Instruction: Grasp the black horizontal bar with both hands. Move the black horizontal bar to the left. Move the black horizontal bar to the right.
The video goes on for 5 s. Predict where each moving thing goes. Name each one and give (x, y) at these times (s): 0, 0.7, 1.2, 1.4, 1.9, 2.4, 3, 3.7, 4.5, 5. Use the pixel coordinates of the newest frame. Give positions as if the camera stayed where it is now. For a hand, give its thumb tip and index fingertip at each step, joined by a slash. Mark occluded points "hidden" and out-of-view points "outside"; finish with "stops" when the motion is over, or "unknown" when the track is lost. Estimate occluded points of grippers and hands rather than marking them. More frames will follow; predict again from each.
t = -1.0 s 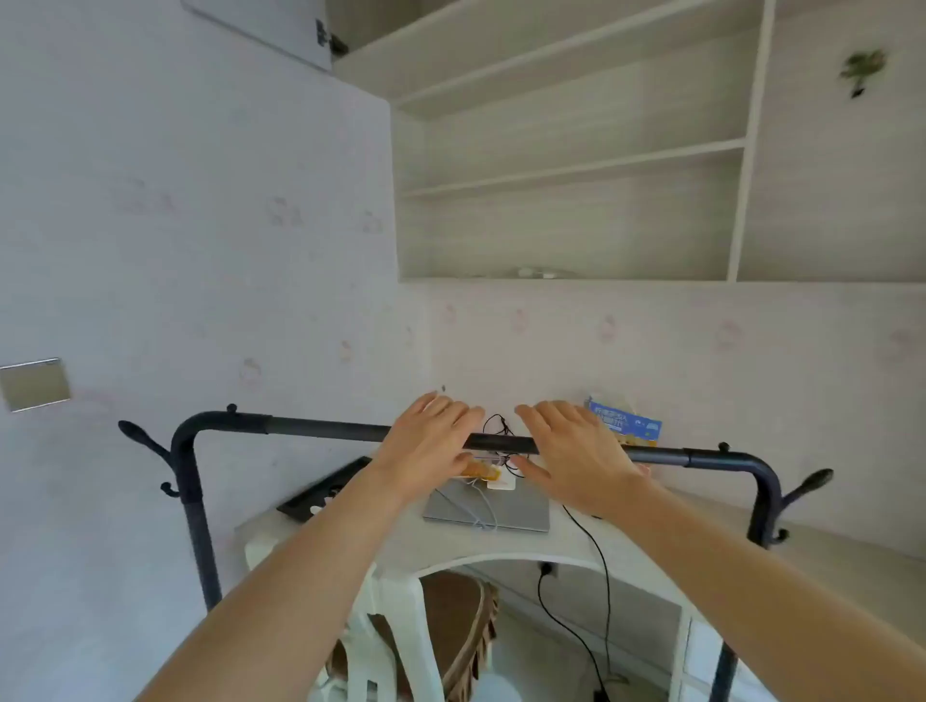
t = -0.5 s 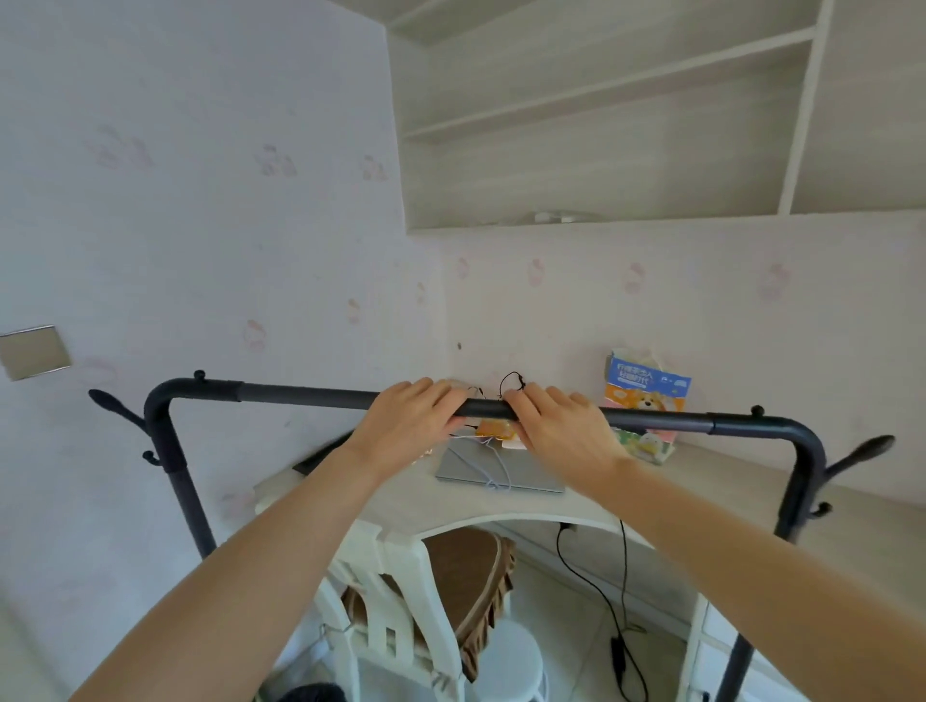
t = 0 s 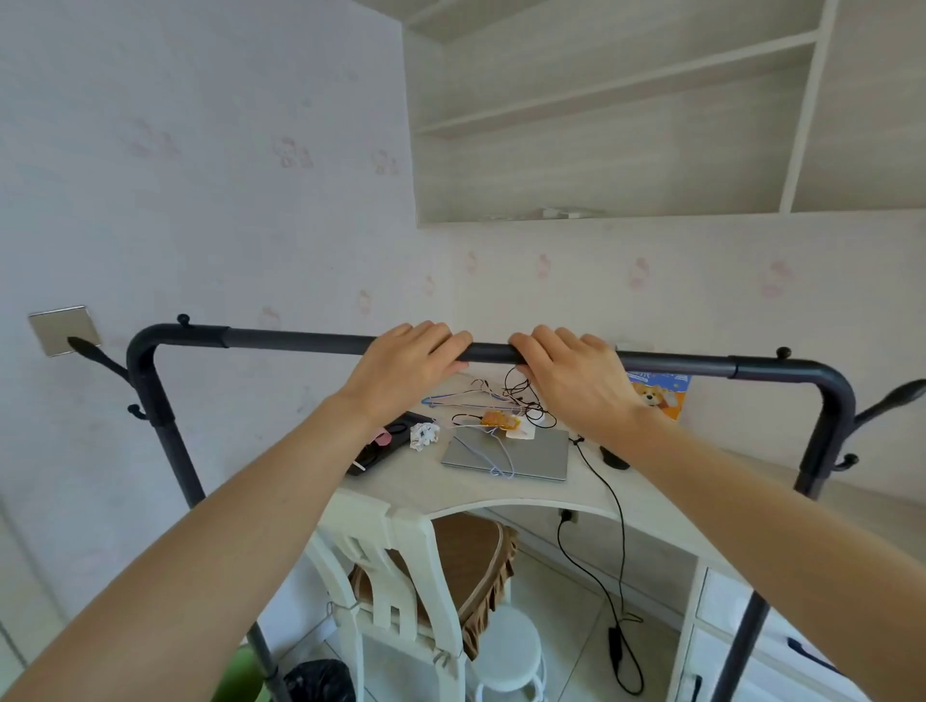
black metal clothes rack: (492, 353) (431, 369) (218, 421) (56, 459) outside outside hidden hidden hidden hidden
left hand: (463, 354)/(457, 338) (396, 375)/(388, 355) (167, 435)/(170, 395) outside outside unknown
right hand: (526, 357)/(526, 342) (469, 367)/(471, 349) (266, 412)/(276, 394) (116, 448)/(133, 419) outside outside unknown

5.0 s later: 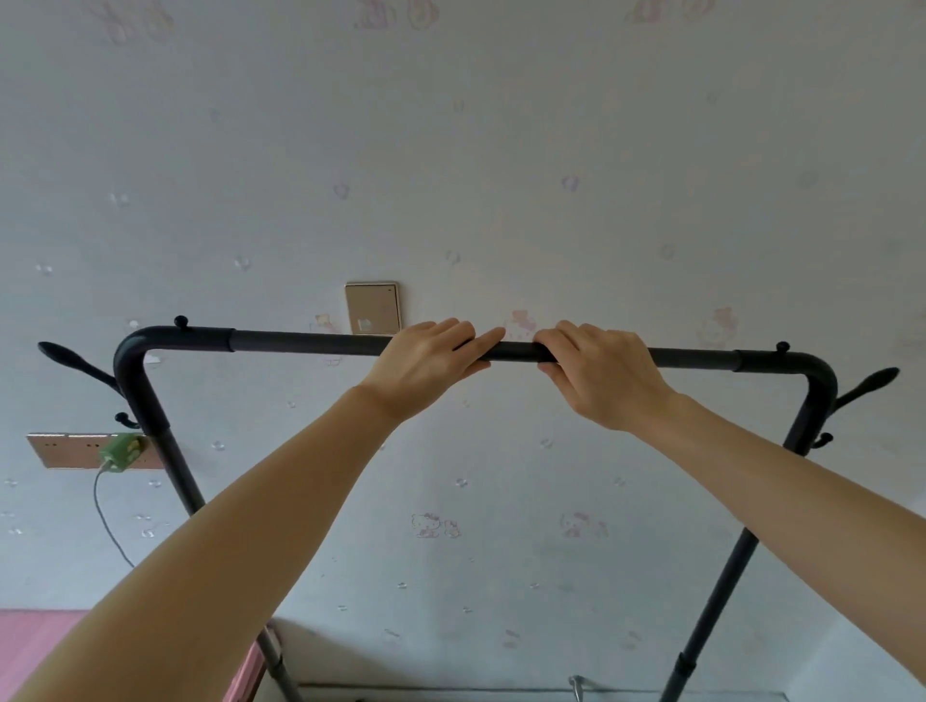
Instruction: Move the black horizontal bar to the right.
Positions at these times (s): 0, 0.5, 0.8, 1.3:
black metal clothes rack: (514, 352) (524, 339) (531, 342) (530, 346)
left hand: (486, 353)/(495, 326) (499, 343)/(506, 317) (506, 345)/(514, 320) (496, 349)/(505, 325)

